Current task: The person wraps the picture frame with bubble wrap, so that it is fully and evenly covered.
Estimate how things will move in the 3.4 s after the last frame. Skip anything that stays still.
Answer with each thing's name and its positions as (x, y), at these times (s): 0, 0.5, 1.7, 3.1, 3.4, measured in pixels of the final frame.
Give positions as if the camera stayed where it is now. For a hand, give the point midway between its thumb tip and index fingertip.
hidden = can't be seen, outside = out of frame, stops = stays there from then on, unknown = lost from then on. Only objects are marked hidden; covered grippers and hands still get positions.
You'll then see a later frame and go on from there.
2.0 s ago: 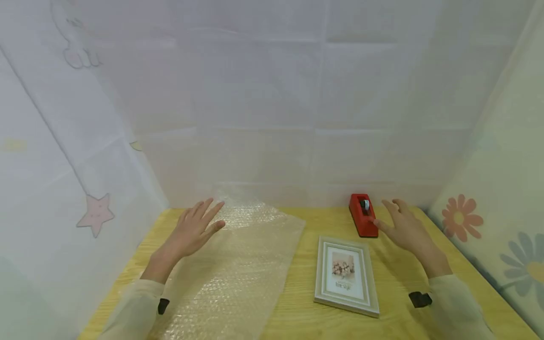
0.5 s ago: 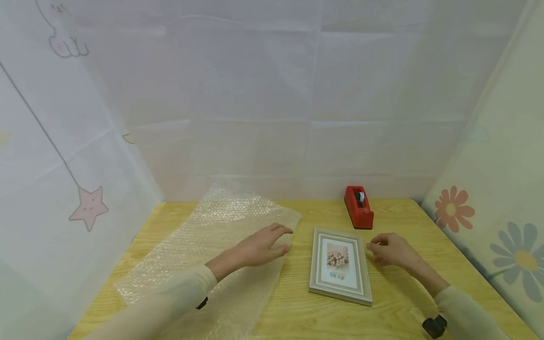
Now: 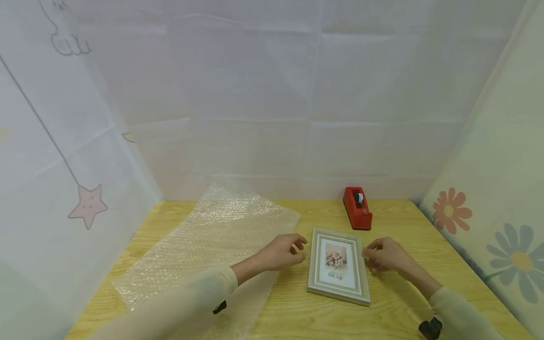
picture frame: (338, 264) (338, 265) (335, 271) (322, 231) (305, 219)
left hand: (299, 249) (303, 255) (303, 259) (286, 220) (268, 211)
right hand: (357, 253) (353, 258) (351, 270) (338, 231) (321, 219)

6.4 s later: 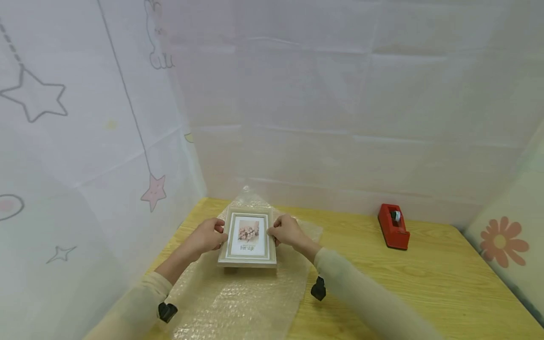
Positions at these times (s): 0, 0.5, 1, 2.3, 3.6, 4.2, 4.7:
picture frame: (248, 237) (248, 247) (250, 250) (274, 254) (279, 252) (280, 252) (284, 251)
bubble wrap sheet: (246, 270) (246, 270) (246, 270) (267, 266) (273, 267) (273, 267) (277, 266)
left hand: (219, 230) (218, 242) (220, 247) (247, 243) (251, 246) (253, 247) (258, 244)
right hand: (264, 233) (262, 240) (264, 240) (288, 241) (295, 246) (295, 247) (299, 247)

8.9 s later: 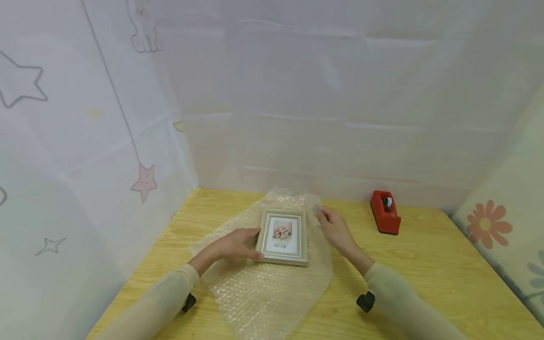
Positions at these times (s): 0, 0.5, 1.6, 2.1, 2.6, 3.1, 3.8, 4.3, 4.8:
right hand: (309, 209) (293, 210) (273, 225) (273, 229) (277, 234) stops

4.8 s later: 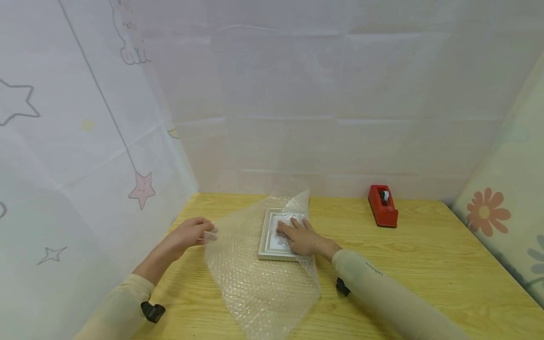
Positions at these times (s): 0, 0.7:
left hand: (207, 227) (231, 215)

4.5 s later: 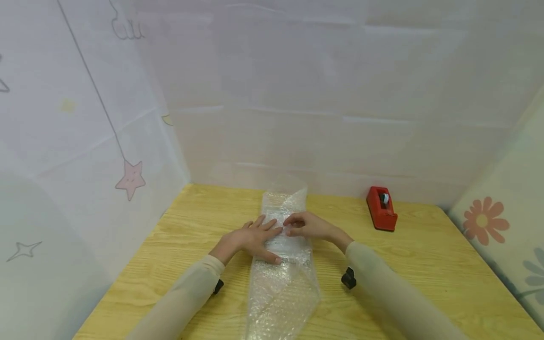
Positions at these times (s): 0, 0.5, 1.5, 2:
right hand: (278, 229) (291, 243) (294, 244) (293, 239)

